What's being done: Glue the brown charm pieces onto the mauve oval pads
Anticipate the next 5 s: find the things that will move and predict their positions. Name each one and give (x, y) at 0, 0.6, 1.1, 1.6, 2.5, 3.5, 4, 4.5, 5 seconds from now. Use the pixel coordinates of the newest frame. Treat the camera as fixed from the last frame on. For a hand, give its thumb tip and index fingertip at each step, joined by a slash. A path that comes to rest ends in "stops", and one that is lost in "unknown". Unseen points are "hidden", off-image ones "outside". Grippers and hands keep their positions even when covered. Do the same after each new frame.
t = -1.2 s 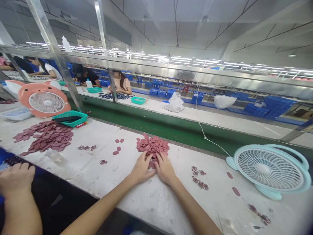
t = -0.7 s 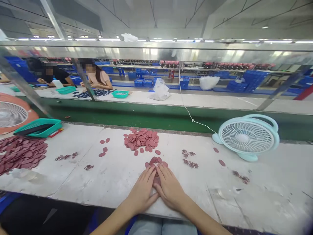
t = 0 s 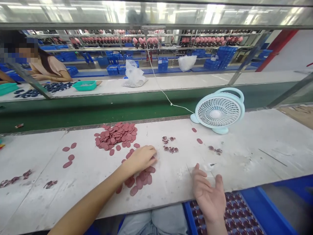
translucent glue bottle: (205, 170) (197, 176) (202, 197) (207, 219) (196, 213) (183, 207) (192, 192) (189, 163) (189, 163)
mauve oval pad: hidden (152, 157) (151, 190) (164, 204) (160, 203) (158, 203) (157, 202) (148, 199) (142, 199)
left hand: (154, 157)/(157, 157) (152, 158)/(156, 156) (150, 187)/(155, 182) (161, 205)/(162, 196) (158, 204)/(161, 197) (156, 205)/(160, 197) (155, 204)/(158, 197) (146, 199)/(150, 194) (140, 198)/(144, 192)
right hand: (213, 174)/(200, 165) (202, 174)/(195, 174) (204, 188)/(189, 184) (187, 205)/(188, 195) (177, 202)/(176, 193) (172, 203)/(172, 195) (193, 188)/(182, 184) (192, 161)/(184, 158) (157, 161)/(160, 146)

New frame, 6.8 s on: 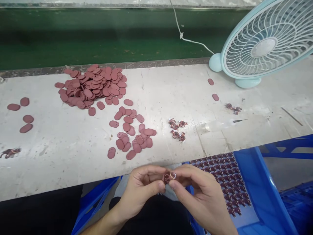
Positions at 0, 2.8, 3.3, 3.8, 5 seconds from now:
mauve oval pad: (166, 178) (238, 223) (240, 219) hidden hidden
mauve oval pad: hidden hidden hidden (167, 179) (173, 178)
brown charm piece: (171, 176) (239, 223) (240, 218) hidden hidden
right hand: (172, 184)/(169, 179) (237, 224)/(240, 223) (244, 214)/(247, 216) (235, 138)/(210, 129) unknown

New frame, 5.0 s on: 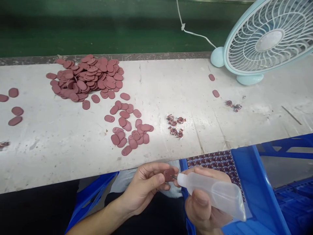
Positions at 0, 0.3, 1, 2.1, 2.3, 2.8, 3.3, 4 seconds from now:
translucent glue bottle: hidden hidden (230, 180) (219, 125) stops
mauve oval pad: (169, 174) (168, 174) (166, 174) (157, 170) (160, 170) (163, 173) (163, 172) (159, 170)
brown charm piece: hidden hidden hidden (191, 140) (177, 172) (169, 172) (167, 170) (165, 167)
left hand: (166, 175)/(169, 167) (165, 174)/(168, 166) (163, 174)/(166, 166) (154, 171)/(158, 164) (159, 173)/(161, 164) (163, 183)/(162, 172) (162, 178)/(161, 180) (158, 172)/(159, 175)

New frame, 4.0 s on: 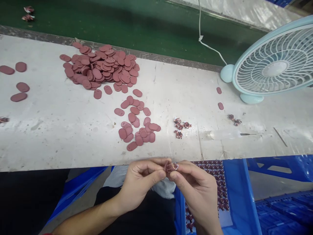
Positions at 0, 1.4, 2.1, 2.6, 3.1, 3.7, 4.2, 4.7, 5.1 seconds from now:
mauve oval pad: (168, 169) (247, 217) (220, 221) hidden hidden hidden hidden hidden hidden
mauve oval pad: hidden hidden hidden hidden (111, 139) (93, 127) (92, 127) (104, 140) (155, 168)
brown charm piece: (173, 167) (250, 216) (220, 220) hidden hidden hidden hidden hidden hidden
pair of brown charms: (28, 14) (28, 14) (28, 14) (28, 14) (28, 14) (111, 23) (152, 57) (179, 104) (179, 104)
right hand: (172, 174)/(171, 169) (248, 213)/(249, 216) (218, 223)/(220, 223) unknown

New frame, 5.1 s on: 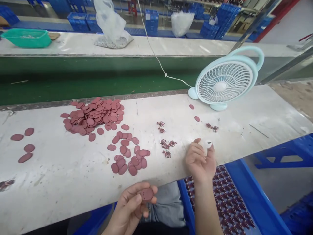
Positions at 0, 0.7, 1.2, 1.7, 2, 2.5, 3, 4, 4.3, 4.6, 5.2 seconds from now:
translucent glue bottle: (204, 146) (197, 170) (186, 204) (184, 203) (197, 186) (197, 145) stops
mauve oval pad: (145, 195) (158, 196) (155, 196) (156, 196) (155, 196) (151, 193) (149, 193) (141, 191) stops
left hand: (144, 192)/(148, 185) (156, 200)/(159, 188) (153, 199)/(158, 188) (154, 200)/(158, 188) (153, 201)/(157, 189) (149, 195)/(152, 184) (146, 194)/(149, 184) (140, 194)/(142, 183) stops

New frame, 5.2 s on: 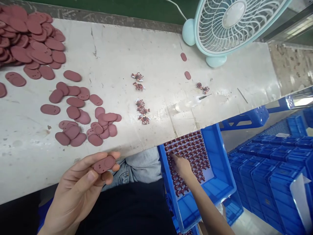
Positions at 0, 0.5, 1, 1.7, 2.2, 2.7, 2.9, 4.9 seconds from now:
mauve oval pad: (104, 164) (102, 164) (124, 170) (119, 167) (116, 169) (116, 165) (116, 165) (209, 173)
brown charm piece: hidden (175, 161) (174, 180) (121, 171) (116, 170) (117, 162) (118, 161) (210, 172)
left hand: (99, 166)/(104, 155) (95, 167)/(101, 155) (120, 173)/(125, 160) (119, 178)/(117, 163) (118, 177)/(114, 176) (116, 172)/(114, 174) (117, 173)/(113, 175) unknown
right hand: (171, 161)/(172, 156) (174, 161)/(175, 160) (174, 180)/(174, 175) (129, 174)/(124, 168) (124, 173)/(121, 166) (120, 169)/(120, 161) (121, 168)/(120, 160) (210, 169)/(212, 169)

